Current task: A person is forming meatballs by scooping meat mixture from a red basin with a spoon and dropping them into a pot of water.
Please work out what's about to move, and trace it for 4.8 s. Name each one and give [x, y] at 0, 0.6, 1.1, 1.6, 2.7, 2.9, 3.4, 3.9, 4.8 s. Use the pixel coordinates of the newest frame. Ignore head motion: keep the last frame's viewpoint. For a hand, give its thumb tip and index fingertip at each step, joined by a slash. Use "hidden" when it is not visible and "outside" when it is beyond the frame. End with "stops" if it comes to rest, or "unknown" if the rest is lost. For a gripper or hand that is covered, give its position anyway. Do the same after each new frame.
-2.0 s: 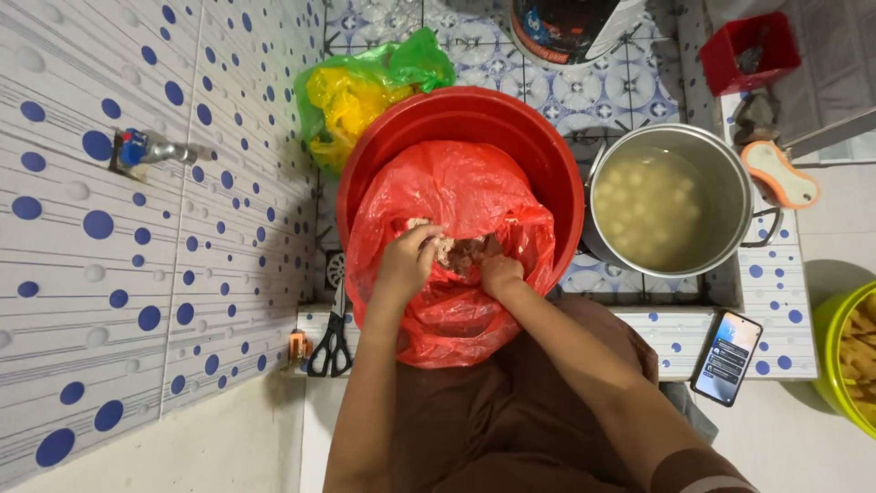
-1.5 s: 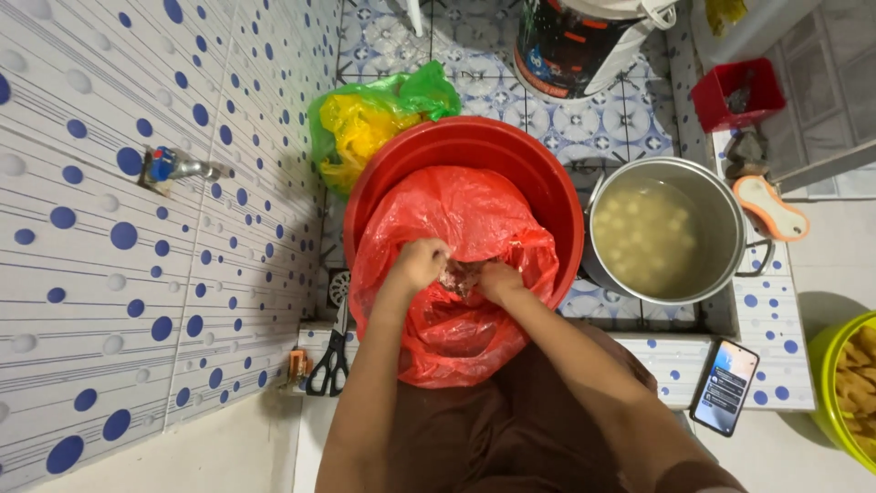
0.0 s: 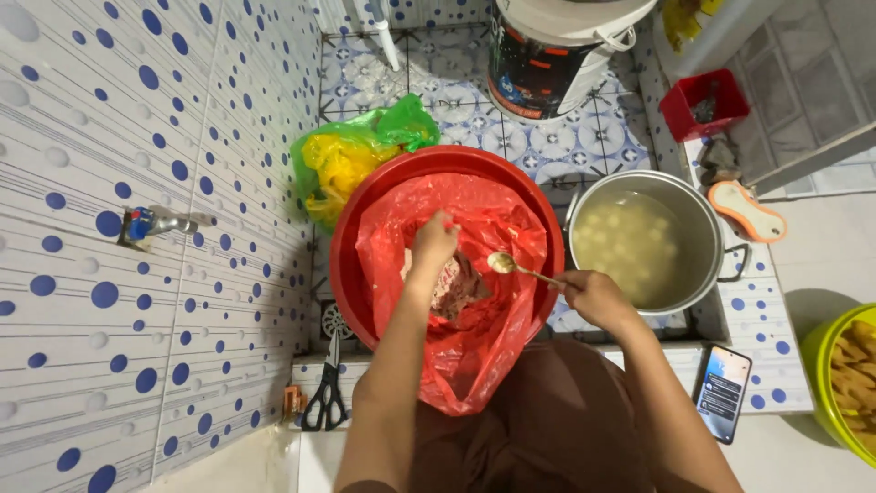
metal spoon: [527, 273] [521, 274] [547, 263] [528, 280] [504, 271] [506, 276] [500, 264] [518, 267] [580, 269]
pale meat mixture: [449, 282] [449, 282] [449, 282] [449, 282] [436, 265] stops
left hand: [460, 229]/[455, 224] [471, 254]/[470, 255] [513, 246]/[518, 241] [498, 270]/[500, 264] [448, 258]/[456, 246] [446, 267]/[450, 256] [457, 259]/[458, 261] [466, 265]/[455, 248] [492, 288]/[491, 272]
right hand: [569, 293]/[555, 283] [560, 300]/[552, 295] [582, 294]/[571, 290] [569, 308]/[555, 292] [540, 290]/[531, 280] [543, 294]/[540, 290] [524, 277]/[516, 268] [547, 299]/[535, 278] [605, 313]/[595, 297]

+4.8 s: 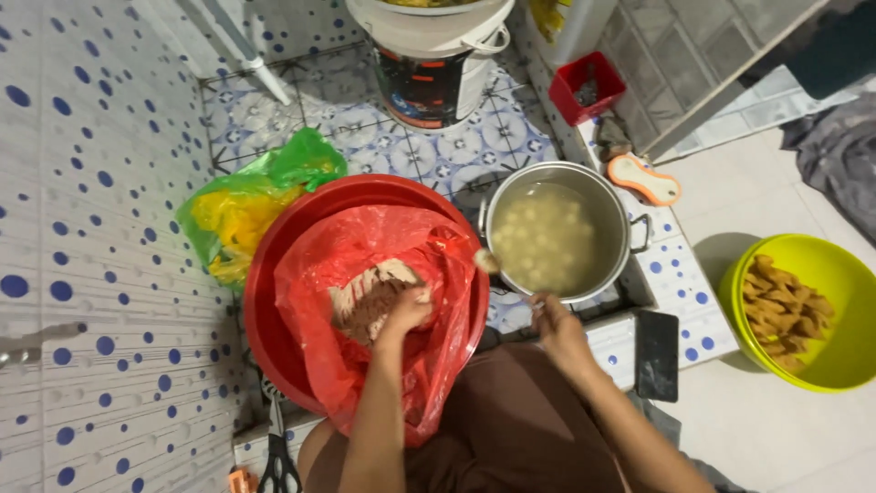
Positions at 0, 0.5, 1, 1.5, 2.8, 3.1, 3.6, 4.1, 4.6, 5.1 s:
metal spoon: [508, 278] [534, 251] [545, 243] [421, 306] [435, 304] [432, 302] [443, 291] [419, 291] [403, 277] [359, 286]
pale meat mixture: [372, 297] [376, 298] [377, 298] [361, 304] [349, 312] [340, 313] [339, 314] [342, 313] [343, 308] [348, 309]
pale meatball: hidden hidden hidden hidden [330, 303] [331, 303] [333, 303] [347, 303] [348, 297] [359, 297]
left hand: [434, 309]/[431, 293] [351, 282]/[354, 278] [376, 285]/[365, 277] [307, 285]/[342, 282] [361, 292]/[351, 300] [349, 290]/[352, 292] [364, 293]/[350, 303] [379, 296]/[365, 287] [374, 286]/[368, 288] [391, 297]/[377, 297]
right hand: [539, 316]/[527, 303] [553, 260]/[550, 260] [564, 262]/[561, 257] [454, 317]/[436, 312] [467, 324]/[458, 318] [466, 322]/[457, 317] [471, 319]/[462, 312] [448, 314]/[439, 307] [436, 300]/[426, 293] [402, 301]/[388, 296]

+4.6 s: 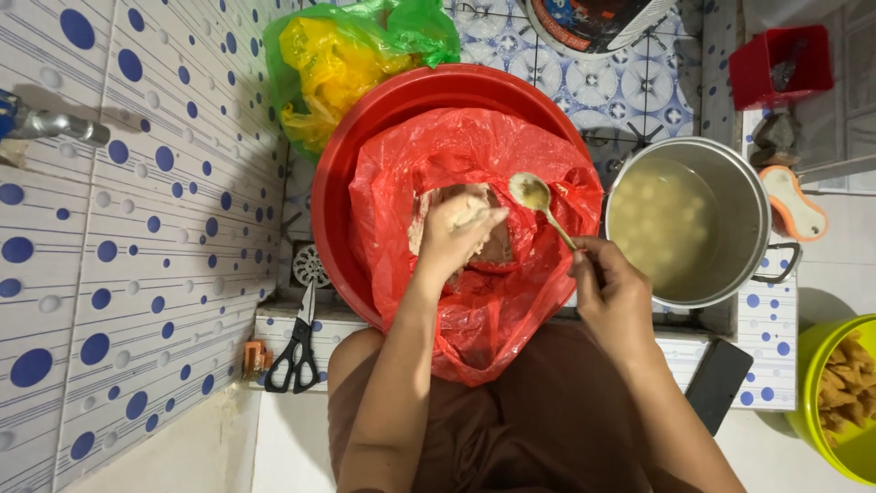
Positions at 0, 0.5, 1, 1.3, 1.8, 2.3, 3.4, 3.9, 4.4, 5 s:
metal spoon: [550, 216] [513, 211] [508, 228] [516, 245] [658, 239] [669, 232] [638, 260] [620, 263] stops
pale meat mixture: [460, 223] [460, 225] [462, 224] [459, 222] [458, 217] [444, 215] [470, 222] [485, 227] [474, 218] [472, 225]
pale meatball: [465, 212] [473, 216] [475, 216] [494, 228] [645, 218] hidden hidden hidden hidden hidden
left hand: [500, 212]/[490, 211] [508, 230]/[493, 223] [488, 227]/[481, 226] [495, 222]/[492, 216] [475, 227]/[467, 219] [445, 254]/[432, 208] [406, 185]/[442, 206] [488, 219]/[484, 210] [525, 246]/[486, 239] [513, 234]/[498, 220]
right hand: [580, 257]/[571, 245] [558, 246]/[545, 235] [539, 265]/[529, 252] [554, 272]/[541, 264] [672, 264]/[668, 258] [682, 259]/[676, 249] [642, 300]/[639, 288] [620, 298]/[619, 288] stops

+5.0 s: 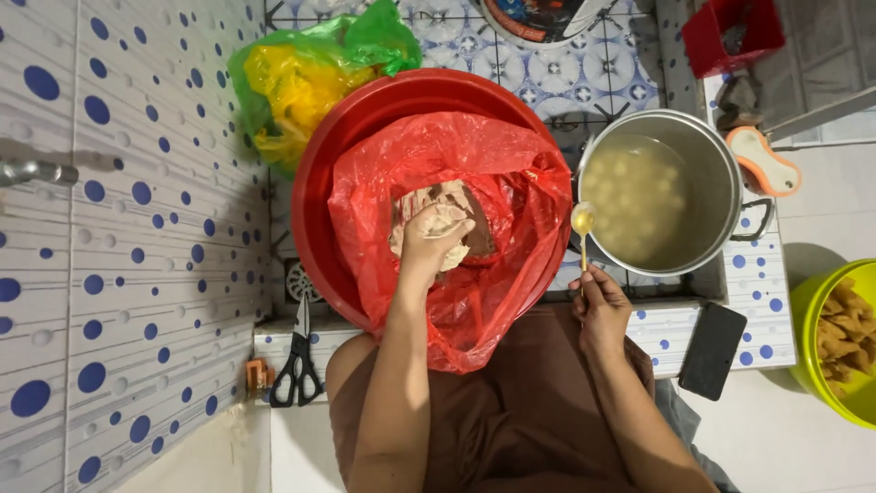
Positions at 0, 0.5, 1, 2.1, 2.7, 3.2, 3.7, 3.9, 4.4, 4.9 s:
metal spoon: [583, 241] [585, 241] [583, 242] hidden hidden hidden [557, 222] [536, 232] [519, 221] [484, 226]
left hand: [475, 226]/[460, 214] [449, 228]/[449, 230] [473, 231]/[457, 228] [458, 213]/[453, 226] [473, 222]/[449, 234] [470, 229]/[462, 208] [464, 228]/[457, 225] [479, 228]/[460, 215] [473, 225]/[466, 231] [480, 239]/[465, 227]
right hand: [589, 275]/[587, 265] [590, 274]/[587, 265] [589, 275]/[588, 265] outside [764, 488]/outside [726, 440]/[722, 470] [571, 272]/[559, 257] [553, 277]/[545, 257] [550, 262]/[539, 243] [528, 257]/[512, 246]

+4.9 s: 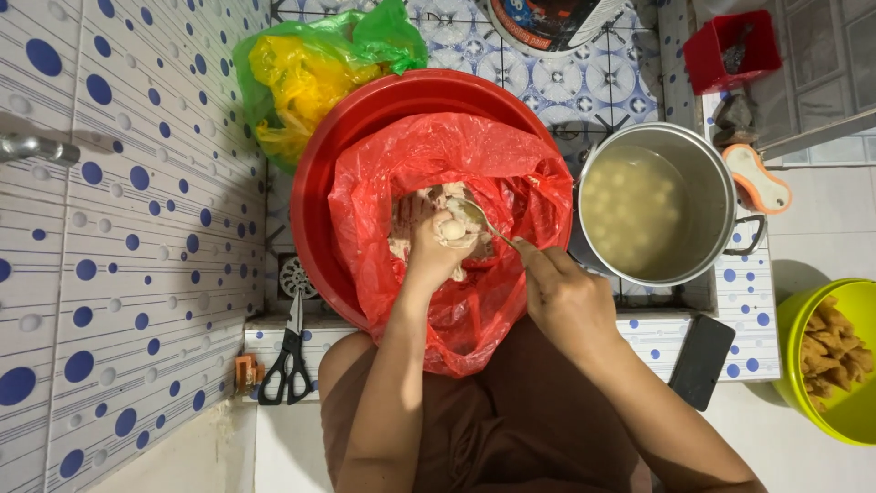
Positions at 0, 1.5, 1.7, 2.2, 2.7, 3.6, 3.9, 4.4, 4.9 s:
metal spoon: [491, 229] [632, 223] [631, 216] [648, 222] [636, 229] [638, 239] [612, 243] [584, 248] [587, 244]
pale meatball: [450, 230] [619, 204] [613, 211] hidden hidden hidden hidden hidden hidden
left hand: [483, 241]/[468, 228] [473, 228]/[459, 226] [466, 230]/[453, 229] [453, 258]/[438, 225] [448, 257]/[442, 224] [462, 249]/[454, 231] [456, 213]/[455, 221] [456, 218]/[439, 207] [464, 214]/[456, 220]
right hand: [535, 261]/[520, 250] [646, 251]/[640, 239] [646, 242]/[641, 234] [659, 247]/[652, 237] [658, 251]/[648, 243] [661, 266]/[650, 254] [617, 279]/[617, 268] [584, 280]/[585, 270] [586, 274]/[588, 264]

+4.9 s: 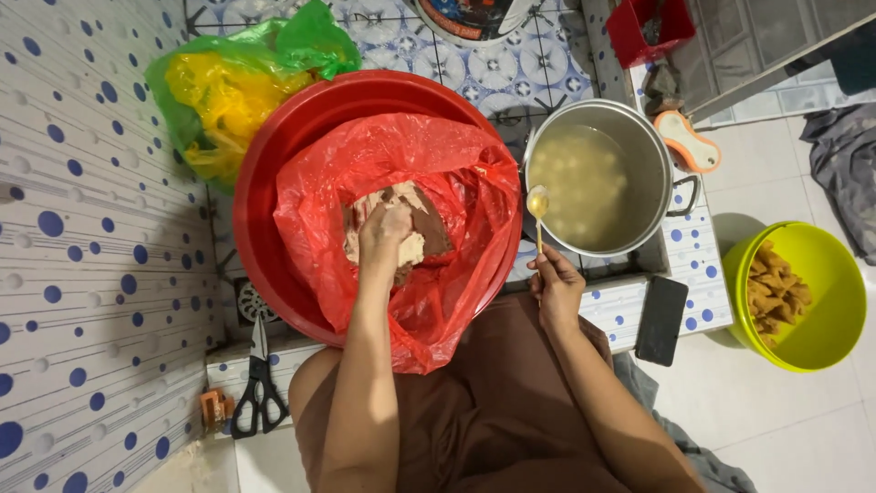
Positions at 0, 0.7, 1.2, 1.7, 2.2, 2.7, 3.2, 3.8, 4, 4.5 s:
metal spoon: [539, 225] [536, 227] [537, 226] [535, 226] [535, 227] [536, 226] [538, 223] [437, 221] stops
left hand: [412, 211]/[405, 218] [432, 227]/[406, 225] [423, 233]/[409, 224] [426, 225]/[414, 218] [431, 229]/[412, 237] [434, 237]/[414, 219] [422, 226]/[415, 228] [435, 240]/[418, 238] [437, 231]/[418, 235] [437, 238]/[419, 220]
right hand: [542, 254]/[543, 244] [541, 257]/[542, 247] [542, 258]/[543, 248] [541, 258]/[542, 248] [542, 258]/[541, 247] [541, 258]/[542, 246] [545, 257]/[545, 246] [482, 250]/[462, 243] stops

